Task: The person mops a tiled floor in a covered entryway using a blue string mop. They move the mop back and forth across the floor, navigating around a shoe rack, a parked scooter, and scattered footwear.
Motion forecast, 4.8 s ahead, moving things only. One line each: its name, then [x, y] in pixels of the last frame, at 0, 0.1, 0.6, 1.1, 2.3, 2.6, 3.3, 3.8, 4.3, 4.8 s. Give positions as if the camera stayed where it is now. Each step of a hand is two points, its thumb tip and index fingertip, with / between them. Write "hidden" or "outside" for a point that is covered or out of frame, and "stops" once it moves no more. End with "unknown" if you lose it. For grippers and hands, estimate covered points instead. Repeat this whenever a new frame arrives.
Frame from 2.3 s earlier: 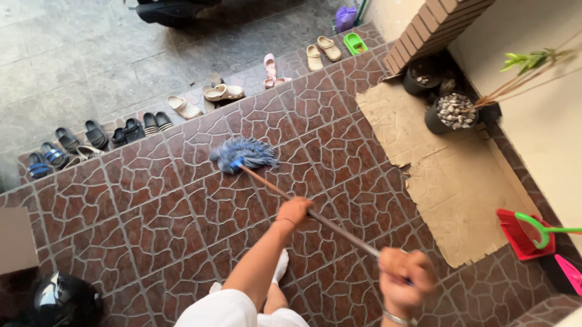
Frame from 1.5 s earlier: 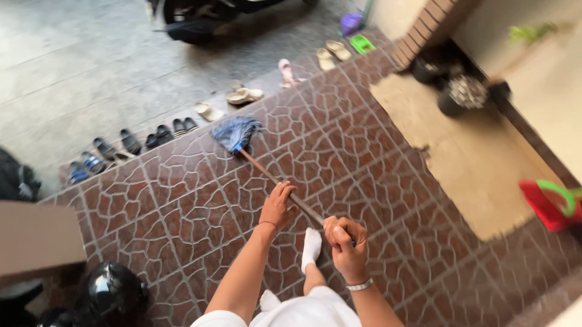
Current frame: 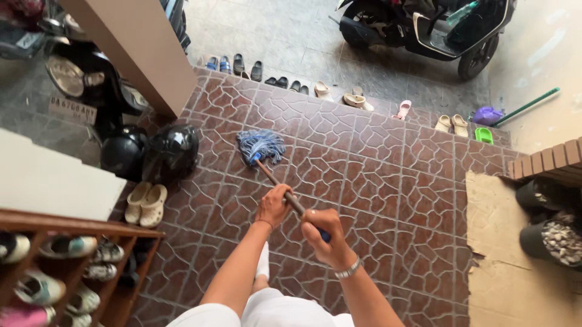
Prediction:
blue string mop: [258, 153] [269, 167] [300, 217] [259, 153] [228, 33] [251, 28] [310, 29] [256, 67] [254, 143] [259, 238]
left hand: [293, 197]/[289, 191] [309, 213]/[303, 208] [347, 259]/[336, 263] [303, 208]/[298, 208] [262, 174]/[258, 168] [271, 165]/[268, 160] [301, 137]/[301, 131] [253, 189]/[254, 183] [297, 209]/[300, 193] [346, 255]/[342, 254]
right hand: [304, 226]/[311, 233] [332, 255]/[338, 262] outside [315, 249]/[328, 264] [287, 52]/[292, 59] [323, 59]/[330, 69] [370, 85]/[369, 101] [289, 134]/[291, 138] [286, 246]/[303, 255] [443, 300]/[434, 308]

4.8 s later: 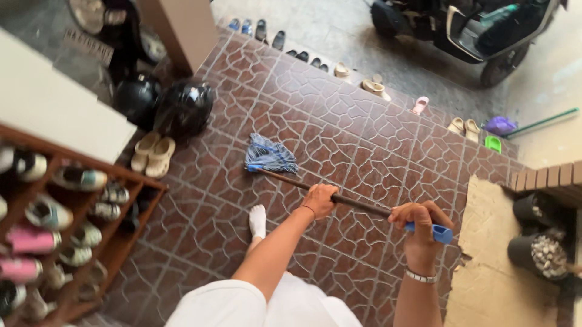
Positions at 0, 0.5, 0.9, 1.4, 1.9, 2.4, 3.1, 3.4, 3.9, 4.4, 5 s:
blue string mop: [262, 163] [223, 206] [151, 275] outside [105, 266] [187, 135] [170, 10] outside outside [217, 90] [303, 71]
left hand: [337, 200]/[334, 198] [318, 227]/[314, 226] [278, 261]/[270, 261] [187, 316]/[180, 326] [239, 243]/[229, 250] [278, 170]/[270, 172] [228, 87]/[224, 87] [201, 48]/[203, 28] [223, 89]/[226, 79] [229, 179]/[228, 173] [279, 145]/[278, 142]
right hand: [420, 209]/[411, 221] [399, 241]/[393, 252] [333, 259]/[330, 271] outside [256, 248]/[272, 262] [313, 140]/[324, 160] [198, 43]/[206, 57] [172, 19]/[181, 25] [178, 67]/[187, 73] [141, 166]/[150, 185] [234, 151]/[235, 162]

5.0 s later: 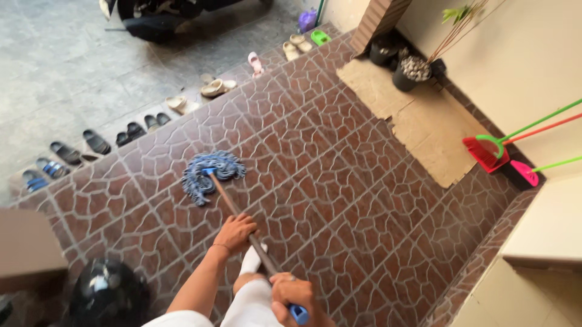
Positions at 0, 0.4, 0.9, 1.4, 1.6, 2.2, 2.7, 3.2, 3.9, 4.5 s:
blue string mop: [210, 172] [211, 80] [332, 123] [357, 101] [352, 95] [334, 53] [322, 24] outside [311, 5] [227, 69]
left hand: [257, 233]/[253, 232] [270, 154]/[265, 154] [360, 200]/[361, 197] [370, 178]/[373, 176] [363, 174]/[365, 172] [337, 123]/[338, 110] [319, 93]/[321, 84] [336, 57]/[340, 49] [357, 46]/[352, 46] [280, 98]/[275, 95]
right hand: [275, 306]/[285, 309] [294, 179]/[301, 188] [431, 190]/[431, 205] [464, 143]/[467, 160] [445, 141]/[446, 152] [382, 78]/[385, 88] [350, 35]/[355, 42] outside outside [329, 28]/[339, 38]

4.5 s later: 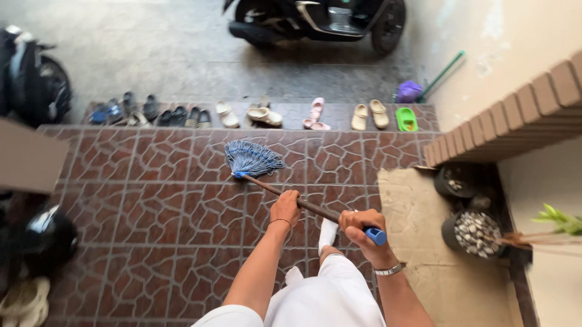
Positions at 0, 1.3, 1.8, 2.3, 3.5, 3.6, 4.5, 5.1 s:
blue string mop: [245, 168] [64, 199] [33, 267] [32, 308] outside outside outside outside
left hand: [300, 205]/[297, 198] [226, 296]/[216, 293] outside outside outside outside outside outside
right hand: [348, 229]/[363, 236] [152, 186]/[157, 189] [173, 282]/[185, 279] outside outside outside outside/[4, 321] outside

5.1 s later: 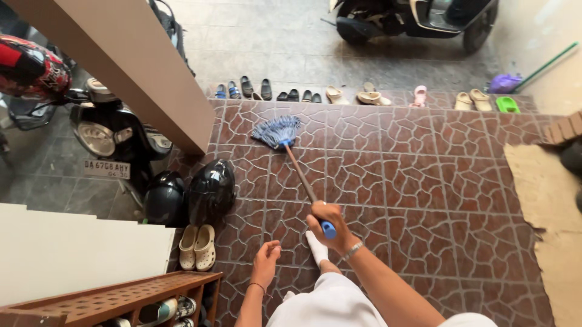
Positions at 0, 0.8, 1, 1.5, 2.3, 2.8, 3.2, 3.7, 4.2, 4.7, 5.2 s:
blue string mop: [282, 138] [304, 134] [317, 123] [406, 150] [414, 115] [416, 46] [470, 35] [473, 37] [487, 31] outside outside
left hand: [278, 248]/[279, 243] [265, 292]/[264, 285] [271, 295]/[269, 288] [387, 232]/[378, 206] [423, 186]/[416, 186] [428, 116]/[421, 117] [482, 103]/[473, 106] [522, 99]/[516, 98] [502, 83]/[498, 80] outside/[581, 51] outside
right hand: [309, 219]/[321, 222] [313, 223]/[324, 225] [326, 219]/[335, 220] [431, 248]/[446, 254] [475, 212]/[488, 221] [455, 99]/[467, 107] [508, 60]/[520, 69] outside outside outside outside

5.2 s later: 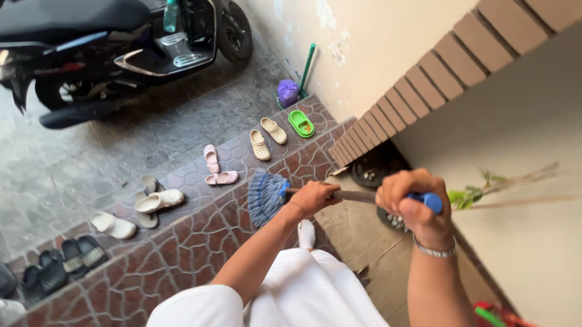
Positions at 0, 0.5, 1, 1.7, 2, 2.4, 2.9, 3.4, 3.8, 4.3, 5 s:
blue string mop: [276, 193] [307, 191] [211, 247] outside outside outside outside outside outside outside outside
left hand: [340, 201]/[334, 194] [398, 199]/[391, 194] [321, 211]/[313, 207] [149, 300]/[137, 292] outside outside outside outside outside outside outside
right hand: [405, 206]/[399, 210] [527, 204]/[525, 207] [424, 191]/[422, 198] [143, 294]/[156, 288] outside outside outside outside outside outside outside

